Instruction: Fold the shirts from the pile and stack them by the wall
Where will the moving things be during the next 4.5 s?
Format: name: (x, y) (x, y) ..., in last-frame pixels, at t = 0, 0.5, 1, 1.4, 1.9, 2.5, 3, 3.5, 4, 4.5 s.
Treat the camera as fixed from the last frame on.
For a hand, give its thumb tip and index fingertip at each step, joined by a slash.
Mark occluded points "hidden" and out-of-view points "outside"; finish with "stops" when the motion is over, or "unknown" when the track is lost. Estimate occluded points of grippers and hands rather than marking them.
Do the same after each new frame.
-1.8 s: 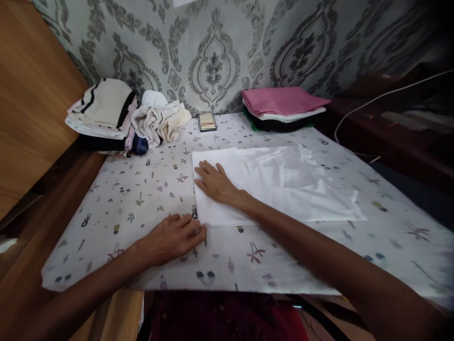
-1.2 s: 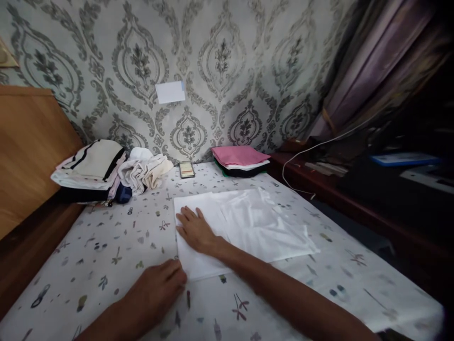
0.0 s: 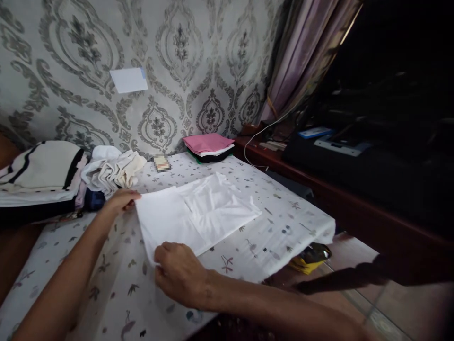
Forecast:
white shirt: (195, 214) (214, 212) (221, 216) (225, 213) (217, 214) (206, 218) (205, 219) (211, 218) (211, 219) (222, 213)
right hand: (160, 269)/(158, 266) (163, 250)/(172, 246) (245, 215)/(244, 220) (250, 216)/(250, 220) (198, 189)/(193, 183) (193, 193)/(190, 187) (192, 194)/(189, 187) (192, 194)/(188, 188) (192, 195)/(188, 187) (214, 180)/(207, 181)

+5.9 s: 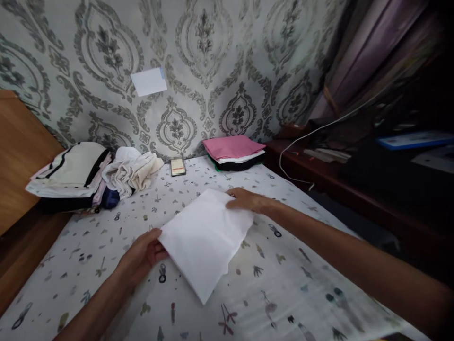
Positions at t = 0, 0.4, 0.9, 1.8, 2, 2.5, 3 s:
white shirt: (206, 239) (227, 221) (245, 133) (236, 139) (237, 139) (227, 142) (227, 142)
left hand: (164, 230)/(167, 229) (196, 223)/(191, 214) (220, 142)/(216, 131) (212, 154)/(209, 152) (185, 174)/(185, 167) (141, 169)/(137, 170) (125, 173)/(130, 163)
right hand: (227, 206)/(226, 202) (238, 192)/(235, 192) unknown

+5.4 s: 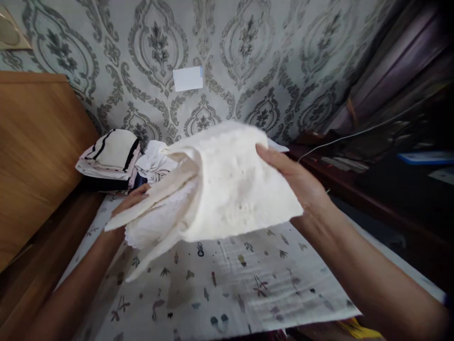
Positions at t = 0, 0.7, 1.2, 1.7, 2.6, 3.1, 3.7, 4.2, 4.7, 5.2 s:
cream sleeveless top with lace trim: (216, 189) (202, 232) (203, 239) (200, 237) (202, 234) (204, 231) (218, 252) (211, 258) (209, 248) (210, 246)
left hand: (152, 191)/(152, 193) (174, 233)/(173, 233) unknown
right hand: (250, 149)/(234, 152) (231, 255)/(218, 244) (291, 223)/(286, 224) (252, 198)/(242, 194) (237, 196)/(233, 186) (247, 205)/(244, 201) (282, 304)/(262, 294) (280, 253)/(273, 225) (253, 189)/(245, 184) (249, 185)/(247, 186)

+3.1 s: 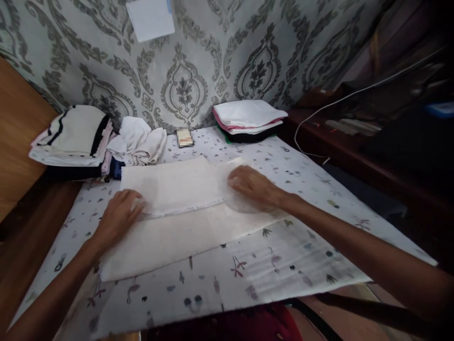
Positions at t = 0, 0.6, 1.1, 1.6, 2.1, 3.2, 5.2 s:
cream sleeveless top with lace trim: (184, 213) (188, 240) (190, 241) (193, 229) (195, 225) (193, 237) (191, 228)
left hand: (144, 204)/(143, 201) (161, 302)/(168, 292) (149, 259)/(150, 231) (143, 174)/(144, 166) (147, 166)/(151, 162) (127, 208)/(132, 209) (135, 285)/(137, 292)
right hand: (230, 183)/(227, 179) (248, 293)/(231, 279) (262, 231)/(256, 202) (239, 163)/(232, 159) (237, 160)/(235, 161) (253, 170)/(248, 173) (242, 237)/(242, 242)

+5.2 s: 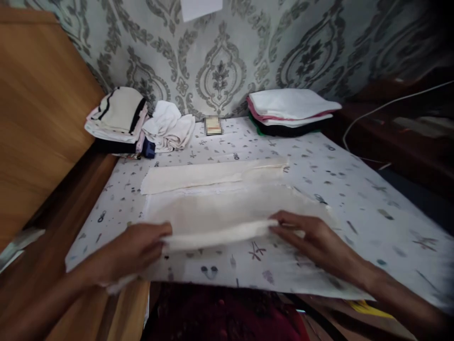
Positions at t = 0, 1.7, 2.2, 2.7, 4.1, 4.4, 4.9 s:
cream sleeveless top with lace trim: (216, 207) (201, 198) (204, 195) (202, 196) (212, 200) (212, 196) (210, 195)
left hand: (164, 242)/(165, 249) (161, 215)/(168, 203) unknown
right hand: (269, 223)/(267, 229) (284, 187)/(286, 190) (303, 182)/(300, 181) (260, 198)/(258, 177) (326, 203)/(328, 205) (318, 200)/(327, 206) (288, 180)/(294, 178)

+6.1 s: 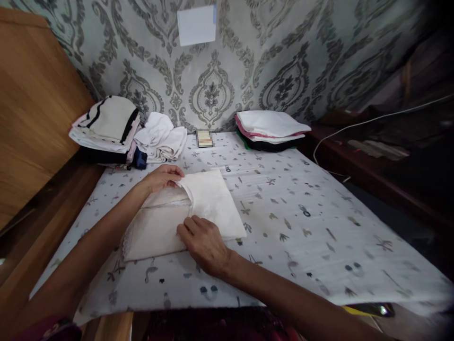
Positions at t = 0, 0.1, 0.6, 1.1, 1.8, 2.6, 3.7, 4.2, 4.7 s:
cream sleeveless top with lace trim: (186, 214) (185, 214) (184, 214) (181, 212) (183, 212) (181, 215) (183, 212) (184, 214) (207, 211)
left hand: (183, 180)/(183, 176) (181, 181)/(181, 178) (175, 183)/(176, 183) (210, 205)/(198, 183) (211, 208)/(197, 184) (209, 207)/(196, 185) (210, 209)/(195, 186) (197, 225)/(186, 190) (226, 219)/(206, 188)
right hand: (185, 230)/(181, 235) (182, 230)/(179, 235) (176, 238)/(174, 237) (214, 176)/(210, 174) (208, 165)/(212, 173) (233, 253)/(224, 235) (250, 232)/(240, 230) (221, 209)/(221, 207) (242, 198)/(234, 187)

